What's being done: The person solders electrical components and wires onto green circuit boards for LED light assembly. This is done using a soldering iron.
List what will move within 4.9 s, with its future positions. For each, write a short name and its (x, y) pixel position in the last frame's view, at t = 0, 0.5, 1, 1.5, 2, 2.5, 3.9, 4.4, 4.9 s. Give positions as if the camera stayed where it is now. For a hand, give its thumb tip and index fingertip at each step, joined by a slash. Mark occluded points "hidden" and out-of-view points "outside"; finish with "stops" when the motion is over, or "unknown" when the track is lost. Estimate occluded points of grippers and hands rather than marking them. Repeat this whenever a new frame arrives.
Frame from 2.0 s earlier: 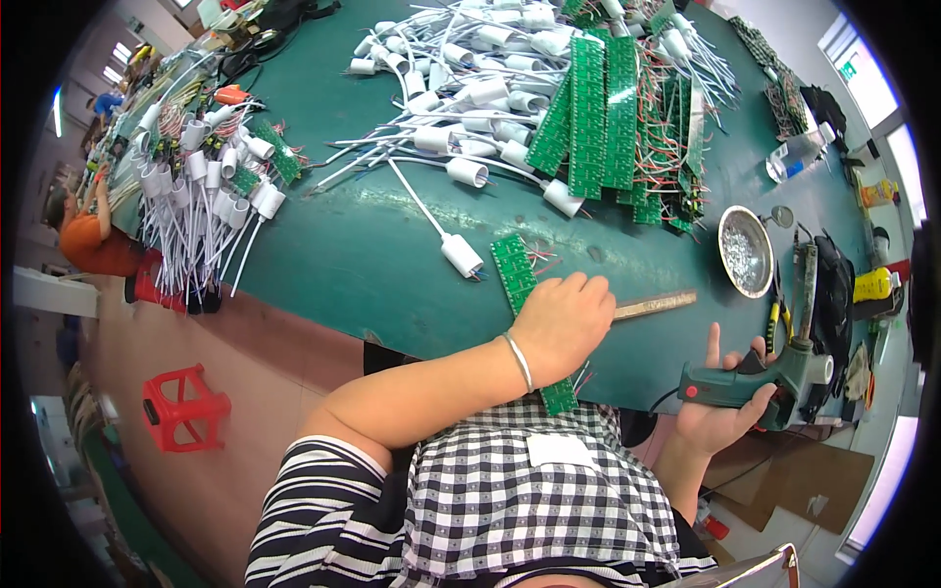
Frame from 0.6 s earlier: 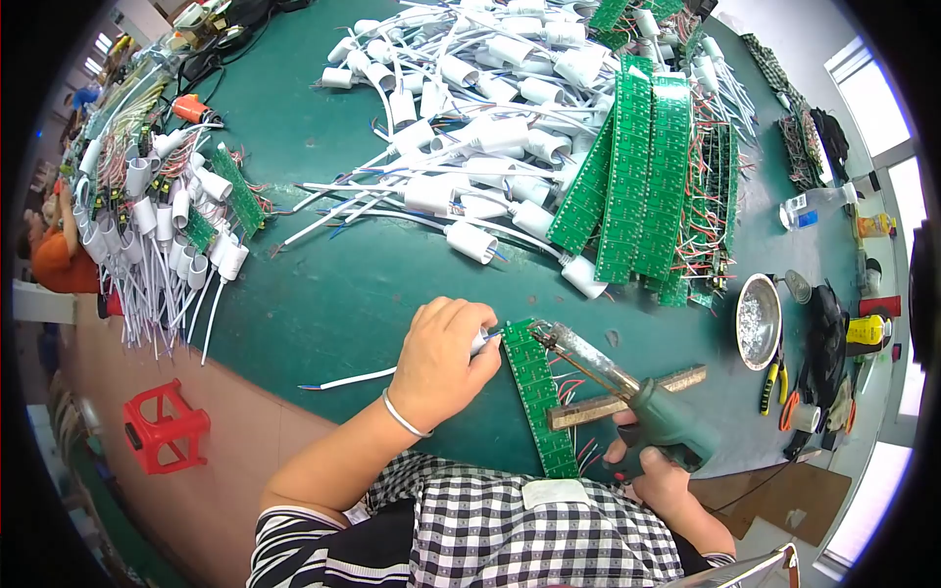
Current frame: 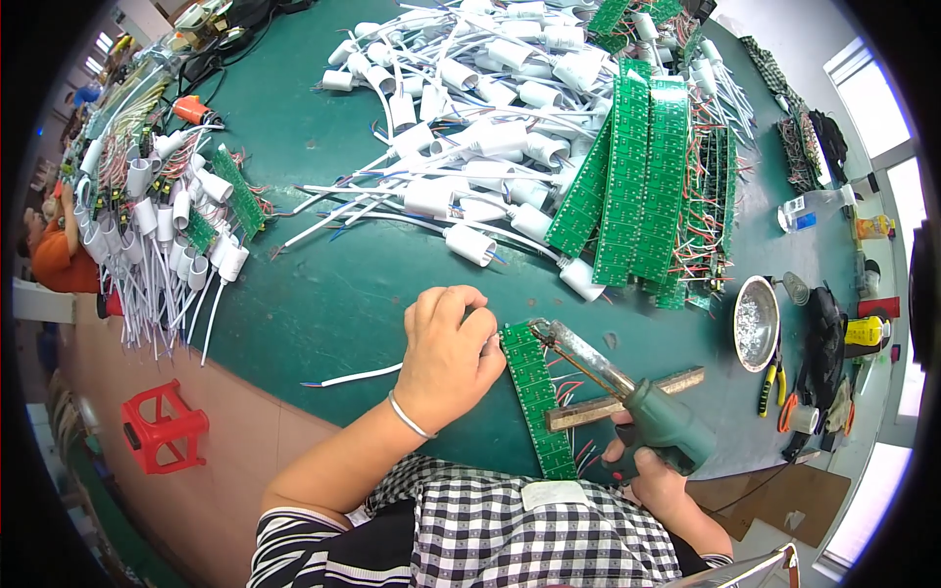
green soldering gun: (647, 404) (621, 420) (617, 417) (608, 416) (622, 412) (611, 409) (661, 404) (674, 411) (677, 405)
white lamp socket with cable: (470, 341) (468, 343) (471, 342) (473, 344) (472, 342) (472, 343) (470, 338) (483, 299) (484, 299)
left hand: (486, 340)/(487, 333) (484, 340)/(487, 335) (484, 342)/(485, 336) (484, 344)/(484, 340) (484, 343)/(484, 337) (483, 343)/(483, 337) (482, 332)/(482, 329) (495, 319)/(503, 306) (471, 267)/(487, 241)
right hand: (635, 453)/(630, 408) (598, 459)/(601, 435) (597, 455)/(600, 433) (593, 456)/(598, 431) (600, 453)/(604, 433) (591, 454)/(595, 429) (636, 443)/(648, 404) (650, 444)/(662, 408) (649, 448)/(649, 406)

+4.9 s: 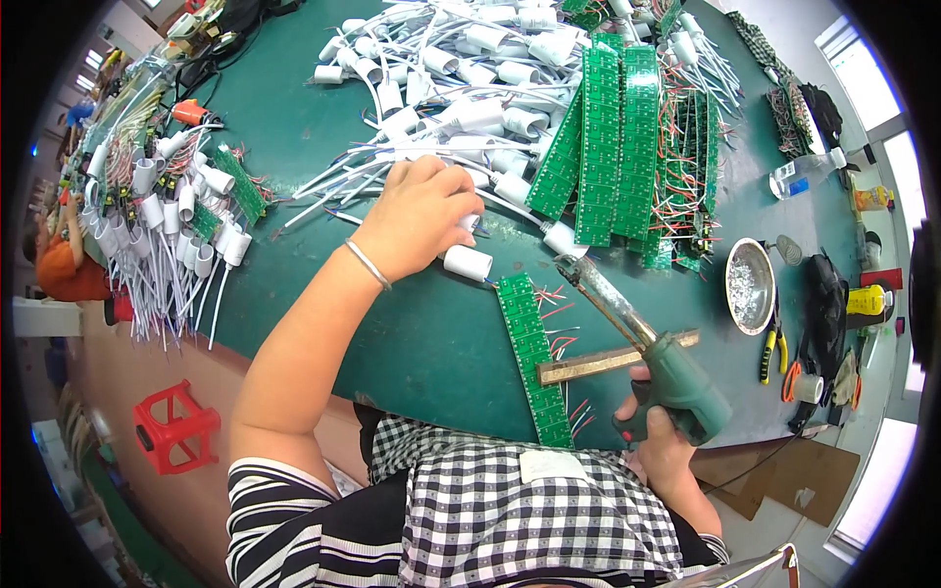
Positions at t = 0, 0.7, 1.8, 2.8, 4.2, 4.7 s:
green soldering gun: (669, 365) (637, 366) (607, 392) (604, 387) (714, 372) (720, 377)
white lamp socket with cable: (463, 218) (461, 321) (473, 317) (474, 316) (500, 250) (486, 268)
left hand: (461, 239)/(474, 213) (479, 318)/(479, 308) (488, 317)/(486, 311) (486, 318)/(486, 314) (511, 262)/(537, 239) (566, 261)/(591, 240)
right hand: (643, 408)/(642, 367) (620, 407)/(626, 367) (593, 429)/(598, 405) (587, 429)/(593, 407) (696, 410)/(692, 366) (700, 418)/(701, 371)

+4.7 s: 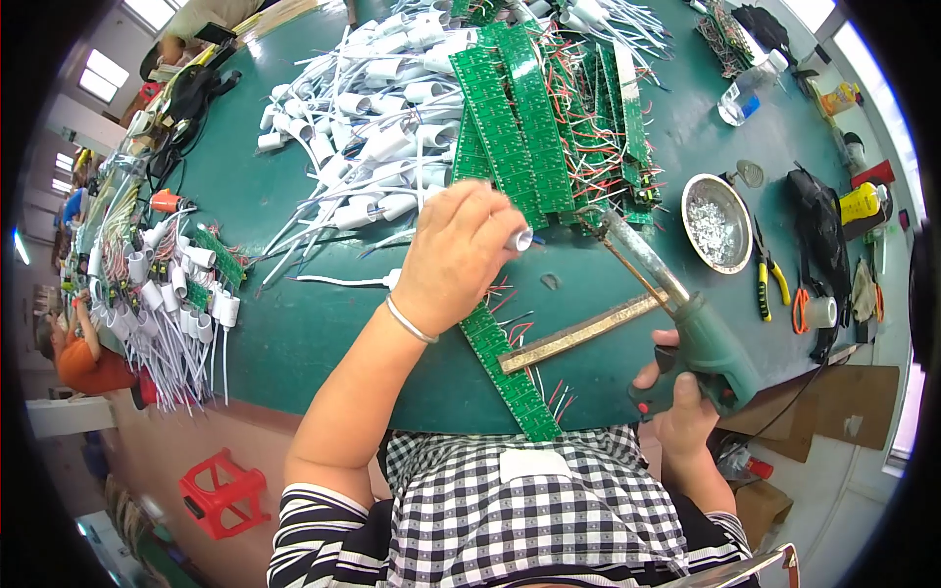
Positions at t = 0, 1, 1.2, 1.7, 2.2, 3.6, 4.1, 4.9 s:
green soldering gun: (698, 326) (639, 343) (648, 338) (618, 368) (603, 389) (614, 374) (615, 373) (597, 383)
white lamp socket with cable: (439, 276) (424, 313) (446, 281) stops
white lamp socket with cable: (512, 237) (410, 362) (419, 305) (441, 339) (447, 344) (450, 344) (446, 344) (452, 338)
left hand: (507, 250)/(518, 224) (430, 358)/(425, 343) (438, 305)/(433, 284) (455, 337)/(453, 329) (460, 339)/(457, 332) stops
right hand: (684, 374)/(679, 324) (624, 388)/(628, 343) (638, 381)/(633, 340) (605, 409)/(609, 379) (594, 430)/(599, 387) (599, 412)/(600, 387) (600, 416)/(601, 385) (593, 428)/(599, 377)

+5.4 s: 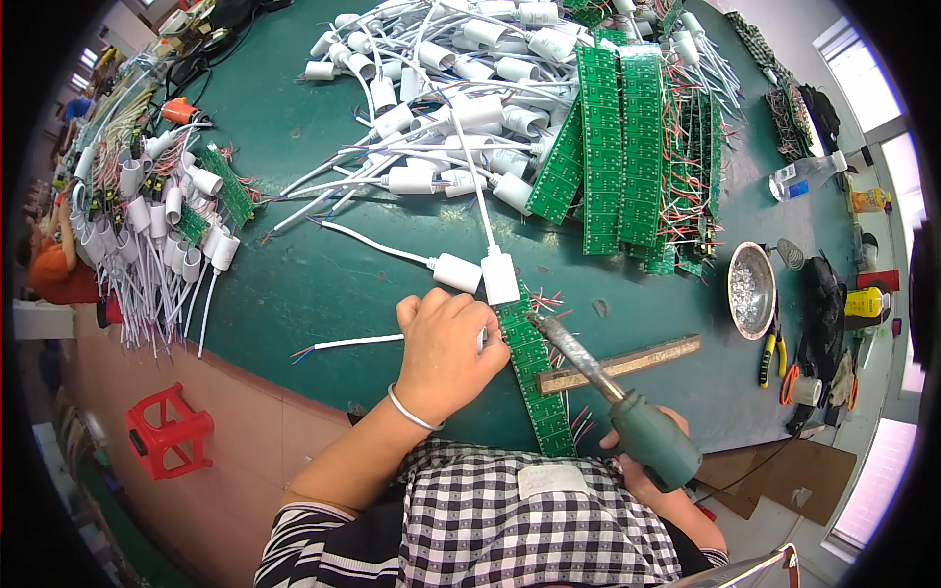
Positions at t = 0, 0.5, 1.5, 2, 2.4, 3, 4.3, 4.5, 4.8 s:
green soldering gun: (635, 419) (663, 401) (719, 385) (631, 425) (622, 436) stops
white lamp socket with cable: (475, 340) (471, 342) (535, 318) stops
white lamp socket with cable: (410, 179) (410, 179) (447, 252) (470, 360) (475, 363) (479, 363) stops
left hand: (489, 338)/(485, 337) (488, 344)/(486, 327) (460, 268)/(455, 237) (486, 356)/(482, 356) (492, 361)/(489, 362) stops
right hand: (604, 451)/(614, 421) (636, 438)/(638, 410) (708, 428)/(702, 385) (614, 463)/(622, 430) (605, 471)/(623, 434) (602, 468)/(624, 427) (603, 465)/(624, 430) (608, 464)/(618, 435) (604, 468)/(611, 443)

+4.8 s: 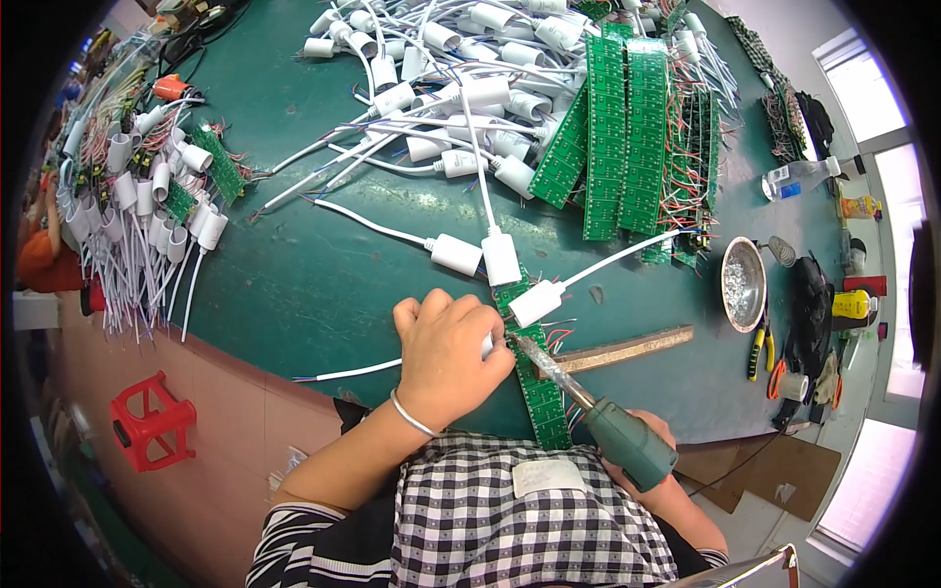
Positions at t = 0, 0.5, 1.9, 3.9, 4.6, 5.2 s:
green soldering gun: (610, 422) (634, 424) (621, 422) hidden (666, 359) (655, 320)
white lamp socket with cable: (481, 345) (482, 344) (480, 327) (478, 313) stops
white lamp socket with cable: (485, 93) (485, 93) (485, 93) (453, 64) (450, 373) (473, 366)
left hand: (492, 345)/(490, 342) (491, 347)/(488, 344) (490, 345)/(491, 311) (503, 96)/(487, 76) (466, 365)/(466, 353) (490, 365)/(487, 354)
right hand: (598, 457)/(605, 432) (608, 455)/(613, 429) (611, 450)/(612, 429) (884, 399)/(889, 388) (674, 402)/(649, 354) (662, 370)/(637, 322)

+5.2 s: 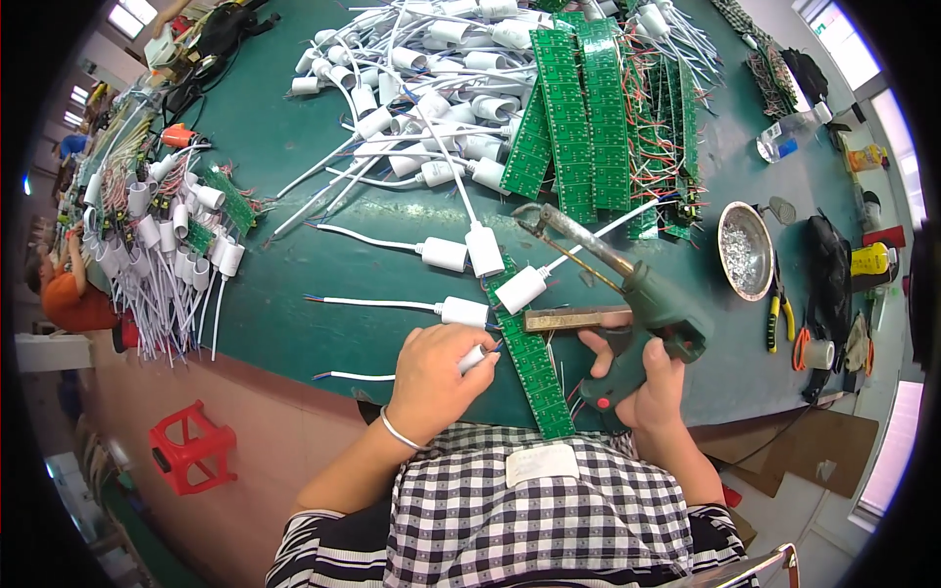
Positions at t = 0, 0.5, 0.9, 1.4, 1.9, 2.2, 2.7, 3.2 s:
green soldering gun: (647, 297) (639, 423) (623, 428) (618, 423) (632, 429) (628, 424) (617, 418) (676, 423)
white lamp socket with cable: (469, 359) (478, 364) (480, 356) (483, 355) (484, 355) (483, 355) (484, 356) (492, 352)
right hand: (658, 347)/(631, 301) (624, 457)/(620, 421) (604, 452)/(608, 431) (603, 447)/(606, 431) (598, 448)/(609, 429) (600, 453)/(611, 424) (600, 445)/(607, 423) (637, 454)/(648, 407)

